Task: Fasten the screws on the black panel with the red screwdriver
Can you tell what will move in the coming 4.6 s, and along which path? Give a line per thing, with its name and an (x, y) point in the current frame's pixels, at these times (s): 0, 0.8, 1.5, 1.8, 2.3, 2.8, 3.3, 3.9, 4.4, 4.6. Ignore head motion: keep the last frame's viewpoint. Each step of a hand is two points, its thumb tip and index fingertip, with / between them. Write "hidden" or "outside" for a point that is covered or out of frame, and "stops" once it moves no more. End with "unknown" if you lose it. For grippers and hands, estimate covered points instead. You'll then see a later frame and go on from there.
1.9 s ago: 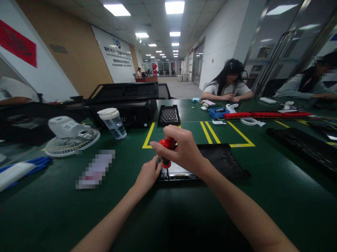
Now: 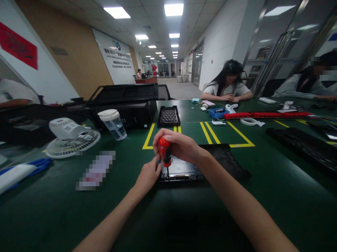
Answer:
right hand: (166, 137)/(158, 144) (166, 141)/(160, 144) (164, 142)/(167, 142) (164, 141)/(170, 142) (164, 138)/(171, 141) (164, 138)/(172, 142) (166, 136)/(176, 141) (165, 135)/(174, 141) (162, 138)/(156, 142) (160, 141)/(160, 151)

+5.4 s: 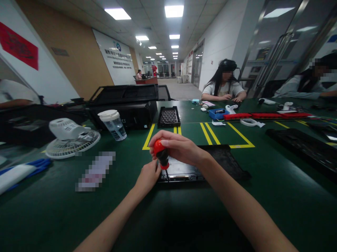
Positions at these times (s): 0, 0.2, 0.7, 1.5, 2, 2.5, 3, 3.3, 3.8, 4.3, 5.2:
right hand: (162, 142)/(152, 145) (163, 142)/(155, 144) (163, 146)/(158, 144) (163, 146)/(166, 144) (162, 147)/(168, 146) (161, 148)/(169, 146) (161, 143)/(172, 145) (161, 142)/(172, 144) (160, 144)/(170, 144) (160, 149)/(160, 146) (159, 145)/(151, 155)

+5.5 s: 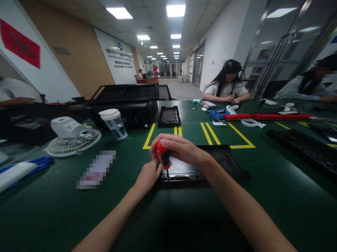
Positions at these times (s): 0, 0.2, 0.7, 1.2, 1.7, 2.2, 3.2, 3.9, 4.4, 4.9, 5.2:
left hand: (162, 165)/(163, 165) (162, 164)/(163, 164) (162, 164)/(162, 161) (161, 165)/(162, 162) (161, 165)/(162, 161) (161, 165)/(162, 161) (161, 164)/(162, 158) stops
right hand: (161, 142)/(153, 152) (161, 143)/(154, 153) (165, 144)/(160, 149) (165, 146)/(167, 146) (165, 144)/(159, 148) (163, 145)/(159, 148) (164, 141)/(171, 143) (163, 140)/(168, 143) (160, 138)/(165, 143) (162, 136)/(164, 142) (165, 135)/(167, 140)

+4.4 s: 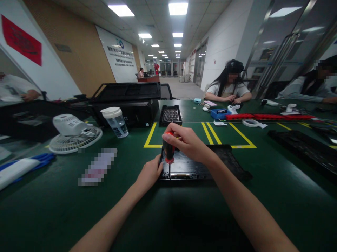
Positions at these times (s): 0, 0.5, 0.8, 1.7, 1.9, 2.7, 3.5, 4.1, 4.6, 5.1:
right hand: (164, 136)/(168, 141) (166, 134)/(167, 140) (168, 133)/(170, 138) (165, 134)/(175, 139) (165, 135)/(176, 139) (163, 133)/(177, 138) (165, 133)/(177, 140) (168, 136)/(165, 143) (172, 137)/(162, 142) (172, 135)/(164, 140)

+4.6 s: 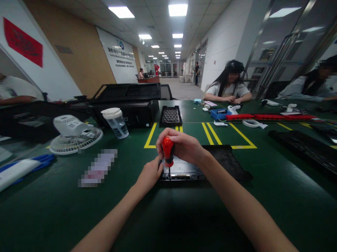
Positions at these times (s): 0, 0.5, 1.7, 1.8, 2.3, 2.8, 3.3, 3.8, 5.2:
right hand: (172, 138)/(162, 143) (172, 137)/(164, 141) (172, 136)/(165, 139) (172, 136)/(165, 139) (171, 137)/(165, 138) (170, 138)/(166, 138) (169, 139)/(167, 137) (168, 138)/(169, 138) (165, 138)/(173, 140)

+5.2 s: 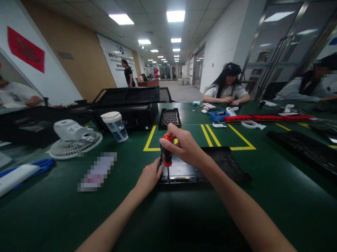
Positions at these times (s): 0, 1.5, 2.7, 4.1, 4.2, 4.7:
right hand: (161, 141)/(170, 143) (161, 139)/(166, 141) (161, 138)/(157, 137) (171, 143)/(162, 147) (171, 144)/(161, 147) (168, 145)/(163, 143)

